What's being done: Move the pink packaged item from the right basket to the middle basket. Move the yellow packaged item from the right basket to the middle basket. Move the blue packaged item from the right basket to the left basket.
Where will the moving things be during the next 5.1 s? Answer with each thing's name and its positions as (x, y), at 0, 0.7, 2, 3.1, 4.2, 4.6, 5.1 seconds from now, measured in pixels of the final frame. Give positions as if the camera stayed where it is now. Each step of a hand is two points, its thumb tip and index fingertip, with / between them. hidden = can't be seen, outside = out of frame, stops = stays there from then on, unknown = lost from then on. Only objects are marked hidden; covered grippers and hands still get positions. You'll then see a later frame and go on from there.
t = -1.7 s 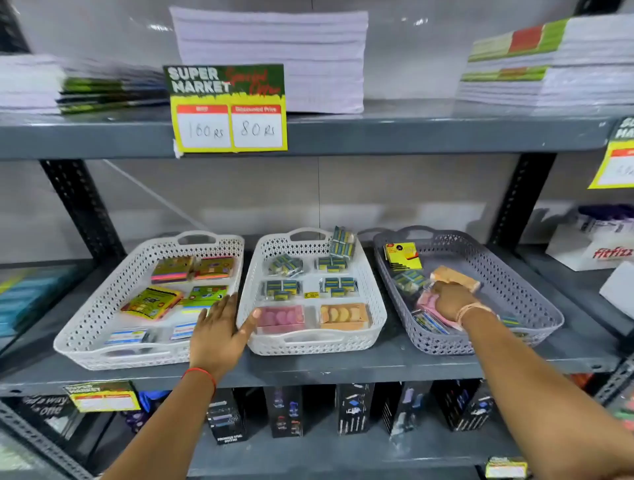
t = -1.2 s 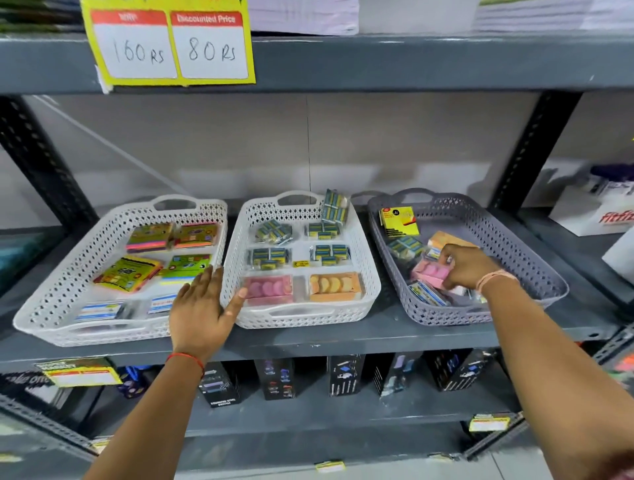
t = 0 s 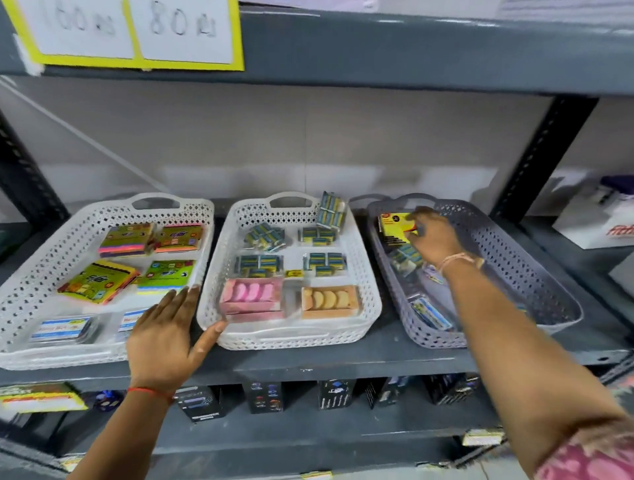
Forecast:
yellow-orange box of erasers: hidden (438, 228) (330, 291) stops
clear clip box with blue label: (430, 312) (430, 312) (421, 307) (69, 284) (69, 313) (73, 310) (73, 310)
left hand: (229, 308)/(196, 310) (227, 305)/(188, 299) (226, 314)/(190, 306) outside outside (47, 299)/(48, 262) (231, 312)/(208, 290)
right hand: (409, 235)/(409, 222) (436, 230)/(449, 232) (424, 310)/(429, 295) (63, 307)/(83, 286) (75, 339)/(75, 291) (148, 277)/(151, 242) (421, 254)/(425, 243)

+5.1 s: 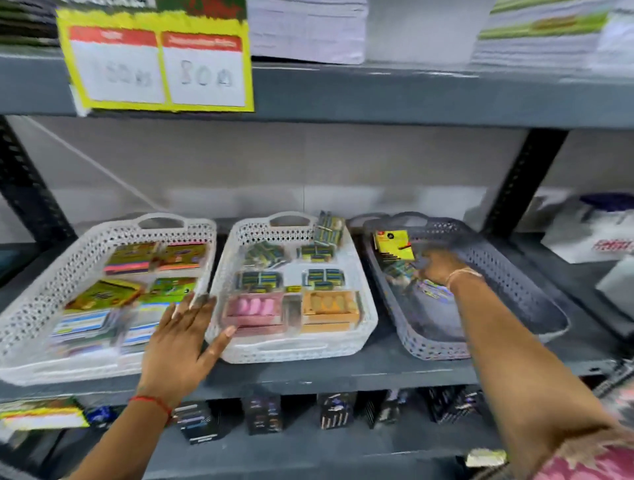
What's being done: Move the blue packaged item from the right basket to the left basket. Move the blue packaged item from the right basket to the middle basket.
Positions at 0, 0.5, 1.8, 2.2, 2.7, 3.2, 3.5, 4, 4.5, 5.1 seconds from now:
clear box of colourful clips with blue label: (434, 289) (427, 254) (141, 322) stops
blue-green striped pack: (400, 273) (400, 273) (400, 273) (400, 273) (398, 276) (400, 253) (281, 247) (258, 277) stops
blue-green striped pack: (491, 323) (491, 323) (491, 323) (491, 323) (491, 323) (491, 323) (491, 323) (491, 323) (488, 327) (393, 244)
left hand: (235, 324)/(212, 305) (233, 330)/(211, 293) (16, 343)/outside (221, 318)/(205, 292) (234, 322)/(207, 306) stops
right hand: (416, 269)/(419, 259) (428, 273)/(439, 260) (149, 318)/(160, 272) (324, 247)/(323, 229) (403, 294)/(397, 269) (409, 276)/(415, 253) (287, 268)/(292, 241) (259, 293)/(267, 265) (468, 317)/(464, 284) (392, 267)/(392, 230)

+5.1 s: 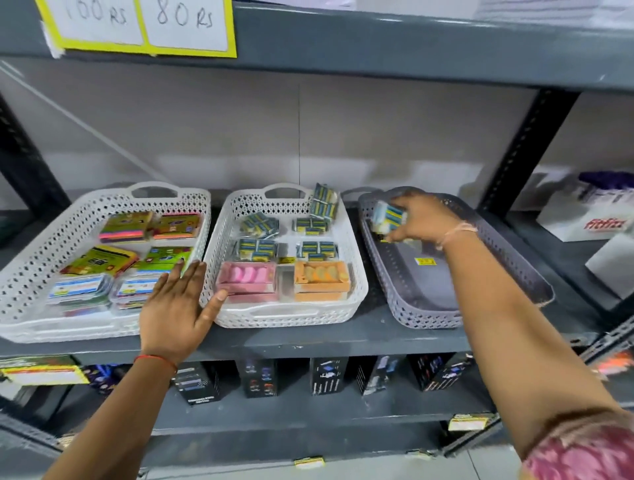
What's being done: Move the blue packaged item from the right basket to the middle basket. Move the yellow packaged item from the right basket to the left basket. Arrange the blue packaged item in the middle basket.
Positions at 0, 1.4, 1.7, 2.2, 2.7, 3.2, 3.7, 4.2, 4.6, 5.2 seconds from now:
blue-green striped pack: (388, 218) (316, 250) stops
yellow sticky note pack: hidden (398, 253) (383, 217) (158, 235) (156, 262) (158, 263) (157, 260) (162, 257) stops
left hand: (228, 285)/(199, 273) (225, 283)/(200, 275) (219, 284)/(201, 263) (32, 297)/(31, 286) (34, 299)/(39, 284) (34, 299)/(43, 285) (31, 301)/(38, 281) (217, 280)/(202, 237) (235, 281)/(209, 262) (234, 280)/(210, 259)
right hand: (386, 241)/(389, 205) (398, 267)/(392, 247) (380, 234)/(385, 206) (164, 256)/(164, 230) (160, 278)/(159, 256) (165, 278)/(160, 258) (154, 273)/(154, 238) (259, 221)/(265, 208) (241, 231)/(260, 214) (278, 216)/(267, 201)

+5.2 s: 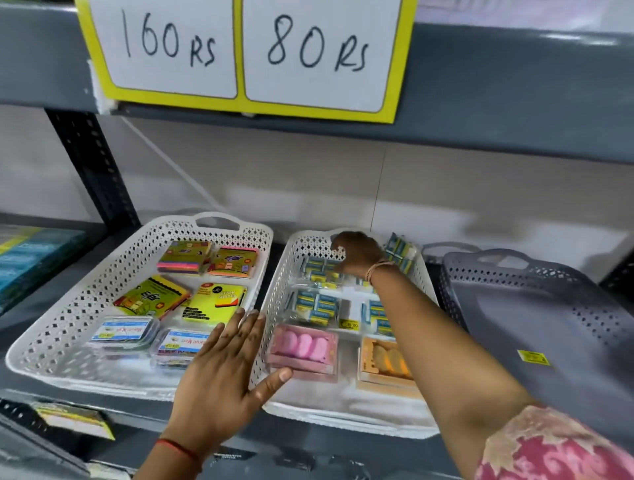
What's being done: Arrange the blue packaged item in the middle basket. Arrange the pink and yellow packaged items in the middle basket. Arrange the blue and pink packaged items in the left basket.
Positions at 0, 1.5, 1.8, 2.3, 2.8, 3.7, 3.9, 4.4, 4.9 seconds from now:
clear clip box with blue label: (123, 332) (123, 332) (123, 332) (123, 332) (123, 332) (123, 332) (123, 332) (143, 334) (148, 336)
clear box of colourful clips with blue label: (182, 343) (182, 343) (182, 343) (182, 343) (182, 343) (182, 343) (182, 343) (195, 342) (199, 343)
blue-green striped pack: (399, 253) (370, 275) (369, 277) (375, 277) stops
left hand: (289, 365)/(262, 319) (325, 270)/(328, 244) (315, 294)/(324, 265) (316, 312)/(323, 287) (317, 327)/(331, 286) (247, 321)/(258, 269) (115, 349)/(149, 299) (119, 360)/(147, 325) (122, 360)/(147, 326)
right hand: (341, 265)/(330, 244) (376, 298)/(372, 268) (376, 299)/(371, 272) (385, 325)/(378, 283) (384, 336)/(379, 291) (342, 347)/(324, 287) (205, 346)/(210, 286) (205, 369)/(210, 324) (207, 368)/(212, 321)

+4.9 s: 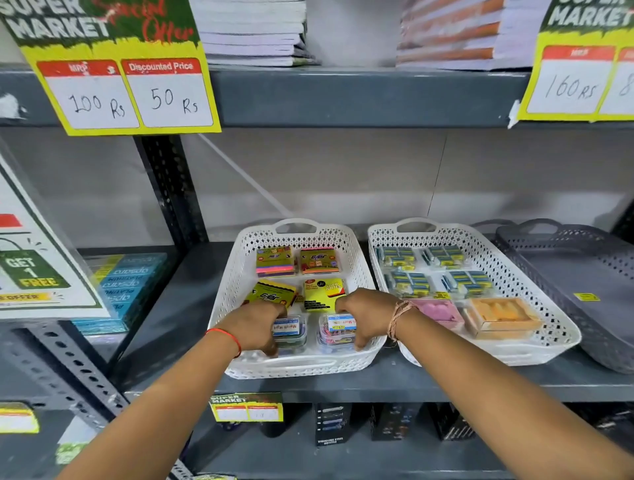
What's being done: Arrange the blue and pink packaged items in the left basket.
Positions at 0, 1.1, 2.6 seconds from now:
left hand: (276, 351)/(282, 321) (248, 323)/(280, 282) (236, 243)/(266, 280)
right hand: (355, 344)/(339, 307) (289, 312)/(279, 277) (303, 241)/(290, 282)

